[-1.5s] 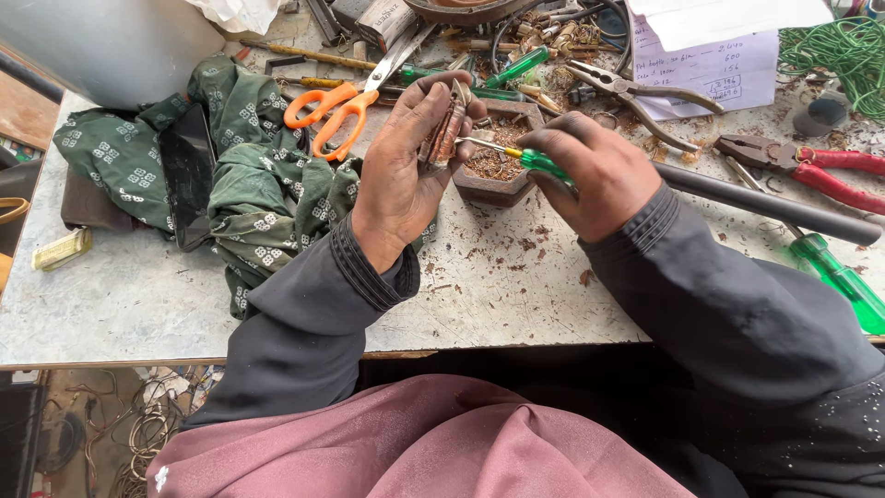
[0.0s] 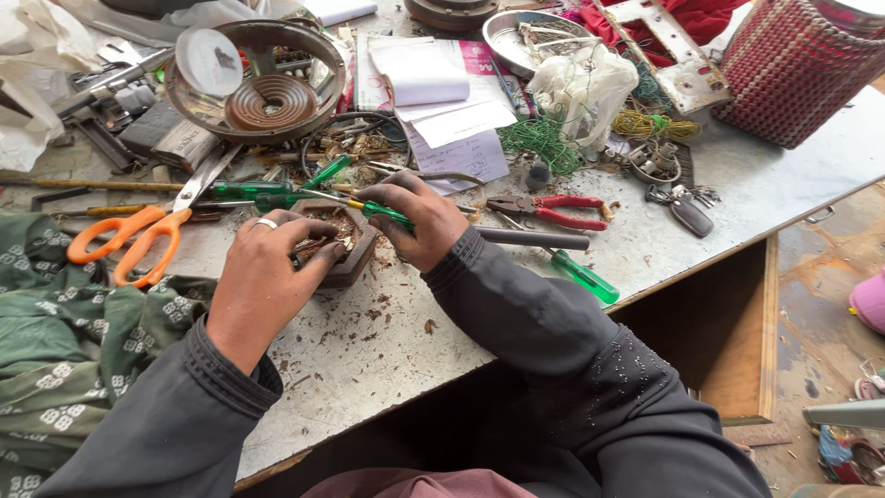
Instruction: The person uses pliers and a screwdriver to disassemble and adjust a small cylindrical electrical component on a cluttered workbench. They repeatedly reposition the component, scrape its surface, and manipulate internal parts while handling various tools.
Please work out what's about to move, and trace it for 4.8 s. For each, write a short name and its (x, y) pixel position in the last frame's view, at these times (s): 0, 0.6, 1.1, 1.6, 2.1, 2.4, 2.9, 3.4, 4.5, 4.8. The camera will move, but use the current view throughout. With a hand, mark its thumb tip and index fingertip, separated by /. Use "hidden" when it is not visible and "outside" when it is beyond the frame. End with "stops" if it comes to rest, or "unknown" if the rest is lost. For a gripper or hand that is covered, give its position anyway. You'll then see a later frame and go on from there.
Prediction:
small green-handled screwdriver: (369, 208) (368, 208) (368, 208) (366, 209) (351, 214) (326, 204) (321, 196) (338, 197) (339, 198) (332, 212)
right hand: (370, 221)/(361, 195) (371, 223)/(360, 195) (370, 224)/(360, 198) (370, 223)/(359, 196) (359, 230)/(345, 205) (355, 226)/(321, 202) (358, 218)/(328, 195) (367, 218)/(337, 187) (358, 219)/(335, 189) (357, 229)/(335, 198)

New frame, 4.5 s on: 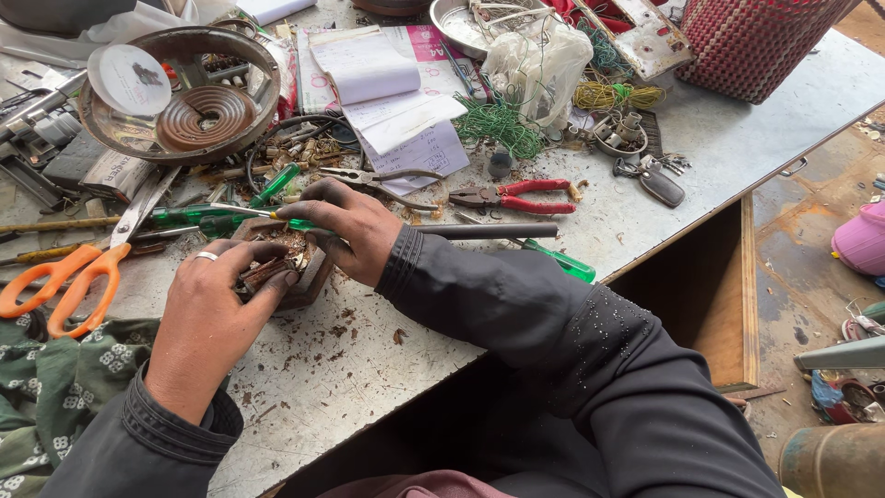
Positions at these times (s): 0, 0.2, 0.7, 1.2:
small green-handled screwdriver: (288, 219) (283, 235) (307, 222) (307, 222)
left hand: (288, 280)/(276, 253) (278, 277)/(269, 246) (275, 236)/(251, 186) outside
right hand: (310, 239)/(278, 212) (310, 250)/(281, 220) (344, 185)/(334, 150) (344, 207)/(339, 181)

